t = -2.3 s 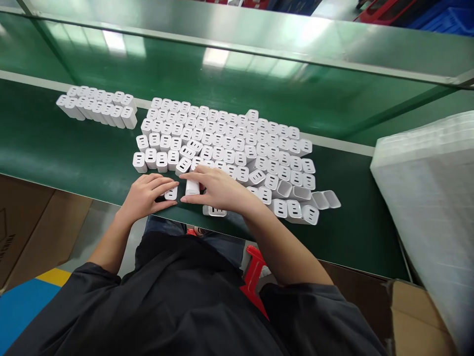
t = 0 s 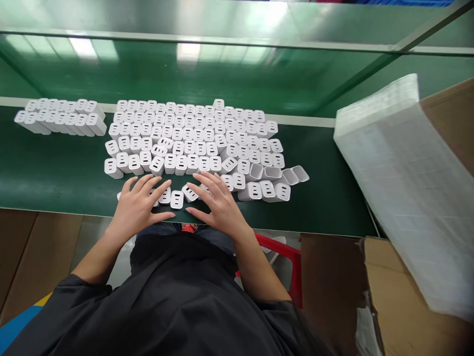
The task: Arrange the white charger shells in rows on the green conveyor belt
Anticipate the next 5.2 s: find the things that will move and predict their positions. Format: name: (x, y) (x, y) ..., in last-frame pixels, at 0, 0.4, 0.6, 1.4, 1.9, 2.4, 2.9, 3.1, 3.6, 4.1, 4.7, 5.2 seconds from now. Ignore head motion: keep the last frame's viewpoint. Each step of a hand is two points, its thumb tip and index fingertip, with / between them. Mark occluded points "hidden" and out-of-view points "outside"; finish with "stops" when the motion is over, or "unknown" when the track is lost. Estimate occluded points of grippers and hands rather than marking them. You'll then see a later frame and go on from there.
white charger shell: (120, 197) (120, 197) (120, 197) (131, 195) (130, 195) (131, 195) (131, 195) (130, 195) (130, 196) (130, 196) (132, 194) hidden
left hand: (172, 209)/(170, 182) (179, 204)/(177, 183) (174, 207)/(175, 179) (150, 208)/(140, 171) (142, 209)/(138, 171) (142, 209)/(139, 172) (139, 208)/(139, 174) (139, 207)/(138, 175) (139, 207)/(138, 175) (139, 206)/(139, 176) (157, 212)/(150, 185) (165, 204)/(166, 184)
right hand: (189, 205)/(184, 186) (191, 209)/(184, 192) (195, 214)/(196, 186) (196, 210)/(196, 183) (193, 212)/(197, 182) (193, 209)/(196, 182) (193, 207)/(193, 184) (192, 208)/(191, 184) (192, 208)/(190, 185) (192, 208)/(190, 186) (192, 208)/(191, 184) (192, 208)/(193, 182)

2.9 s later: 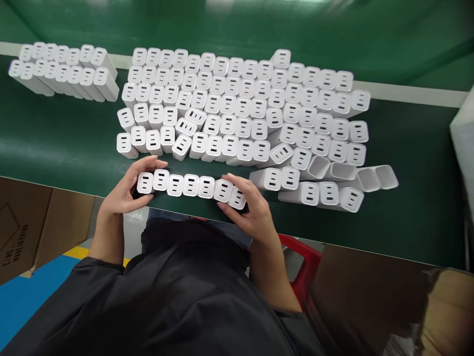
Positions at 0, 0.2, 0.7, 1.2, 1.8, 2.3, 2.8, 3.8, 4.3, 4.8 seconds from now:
white charger shell: (145, 182) (144, 182) (144, 183) (144, 183) (147, 182) hidden hidden (143, 173) (142, 172) hidden
white charger shell: (176, 185) (175, 185) (176, 186) (176, 186) (175, 184) (173, 184) (173, 184) hidden hidden (157, 182)
white charger shell: (191, 185) (190, 185) (190, 185) (190, 186) (191, 184) (190, 184) (191, 185) (189, 186) (188, 186) (172, 185)
white charger shell: (207, 187) (206, 187) (206, 187) (206, 188) (206, 186) (205, 186) (205, 187) (204, 188) (201, 187) (186, 186)
left hand: (155, 197)/(156, 157) (154, 197)/(156, 157) (154, 196)/(156, 158) (154, 196)/(156, 159) (175, 204)/(171, 173) (185, 195)/(189, 171) (187, 194)/(188, 174) (195, 200)/(200, 172) (194, 198)/(198, 174) (180, 200)/(183, 165)
right hand: (220, 202)/(226, 175) (219, 202)/(223, 174) (218, 202)/(221, 176) (217, 203)/(221, 177) (218, 203)/(224, 175) (220, 204)/(228, 173) (221, 204)/(223, 180) (219, 205)/(219, 178) (219, 205)/(218, 178) (212, 212)/(224, 174)

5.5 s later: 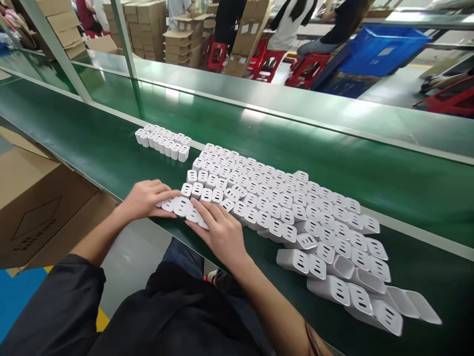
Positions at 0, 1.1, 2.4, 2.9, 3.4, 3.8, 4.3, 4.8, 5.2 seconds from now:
white charger shell: hidden hidden (141, 142) (141, 142) (141, 142) (133, 138) (128, 135) stops
white charger shell: hidden hidden (147, 144) (147, 144) (147, 144) (139, 141) (133, 137) stops
white charger shell: (168, 204) hidden (152, 146) (152, 146) (152, 146) (144, 143) (139, 140) stops
white charger shell: (181, 206) hidden (157, 153) (157, 153) (157, 153) (150, 148) (144, 145) stops
white charger shell: (193, 212) hidden (164, 156) (164, 156) (164, 156) (156, 152) (154, 148) (151, 145) (151, 145)
white charger shell: (204, 220) hidden (173, 159) (173, 159) (171, 159) (162, 155) (161, 152) stops
left hand: (176, 214)/(179, 193) (144, 129)/(140, 125) (122, 120)/(130, 122) (121, 119)/(130, 122) (114, 119)/(124, 121) (113, 119)/(122, 121) (114, 118)/(124, 122) (117, 118)/(126, 121) (120, 119)/(127, 122)
right hand: (190, 219)/(188, 197) (152, 158)/(153, 147) (178, 130)/(182, 136) (176, 148)/(176, 149) (170, 148)/(178, 143) (161, 148)/(171, 140) (147, 157)/(142, 151) (142, 161)/(139, 159) (172, 156)/(172, 158)

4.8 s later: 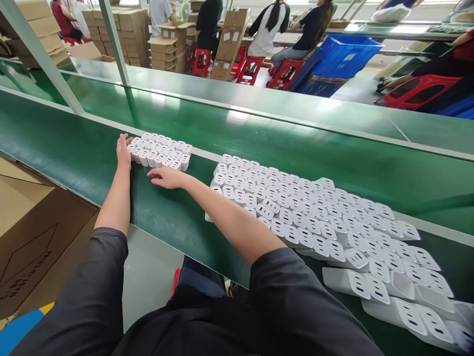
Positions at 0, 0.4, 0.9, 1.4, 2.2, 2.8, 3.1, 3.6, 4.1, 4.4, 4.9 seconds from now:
left hand: (120, 132)/(128, 134) (123, 132)/(130, 134) (116, 132)/(123, 133) (111, 133)/(119, 135) (112, 135)/(120, 137) (114, 135)/(120, 137) (114, 134)/(121, 137) (114, 135)/(120, 137) (115, 135)/(121, 137) (115, 135)/(121, 137) (111, 135)/(116, 137)
right hand: (155, 180)/(150, 176) (187, 171)/(186, 173) (176, 179)/(173, 180) (193, 157)/(191, 159) (182, 135)/(182, 134) (179, 146)/(171, 140) (178, 146)/(179, 147) (177, 145)/(173, 142) (181, 142)/(186, 149) (179, 149)/(190, 166) (171, 143)/(176, 160)

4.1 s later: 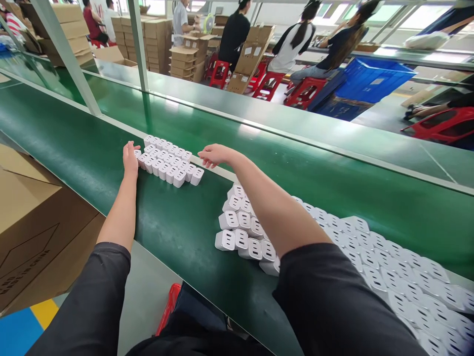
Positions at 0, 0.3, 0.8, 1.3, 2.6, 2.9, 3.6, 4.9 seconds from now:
white charger shell: (225, 239) (225, 239) (225, 239) (225, 239) (225, 239) (225, 239) (236, 237) (227, 250)
white charger shell: hidden hidden hidden hidden (235, 234) (235, 234) (235, 234) (231, 243)
white charger shell: hidden hidden hidden hidden (281, 265) (281, 265) hidden (293, 272)
left hand: (128, 140)/(133, 142) (128, 140)/(133, 143) (124, 140)/(129, 142) (122, 141)/(128, 145) (118, 134)/(118, 129) (211, 201)/(206, 178) (243, 259)/(256, 241) (239, 262)/(248, 238)
right hand: (196, 155)/(199, 162) (193, 163)/(202, 182) (185, 155)/(189, 174) (174, 171)/(181, 190) (321, 266)/(294, 250) (297, 332)/(280, 308) (274, 284)/(272, 258) (260, 287)/(256, 263)

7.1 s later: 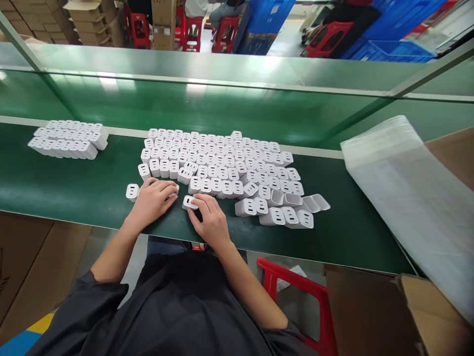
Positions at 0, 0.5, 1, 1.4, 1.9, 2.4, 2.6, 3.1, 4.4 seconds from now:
white charger shell: (174, 190) (169, 201) hidden hidden hidden (171, 202) (169, 201) hidden (169, 203)
white charger shell: (195, 184) (195, 184) (196, 188) (197, 195) (195, 199) (193, 200) (193, 201) (192, 202) (192, 206)
white charger shell: (206, 185) (206, 185) (207, 191) (213, 199) (214, 203) (206, 203) (205, 203) (204, 209) (202, 208)
left hand: (175, 195)/(178, 193) (167, 197)/(178, 197) (201, 207)/(201, 188) (200, 207)/(202, 193) (197, 211)/(203, 197) (183, 213)/(189, 193) (179, 215)/(180, 188) (183, 212)/(185, 194) (151, 207)/(141, 174)
right hand: (191, 207)/(188, 201) (186, 210)/(185, 194) (204, 206)/(200, 189) (221, 211)/(218, 192) (215, 208)/(214, 206) (201, 213)/(206, 198) (197, 212)/(200, 193) (196, 212)/(195, 196) (194, 214)/(192, 197)

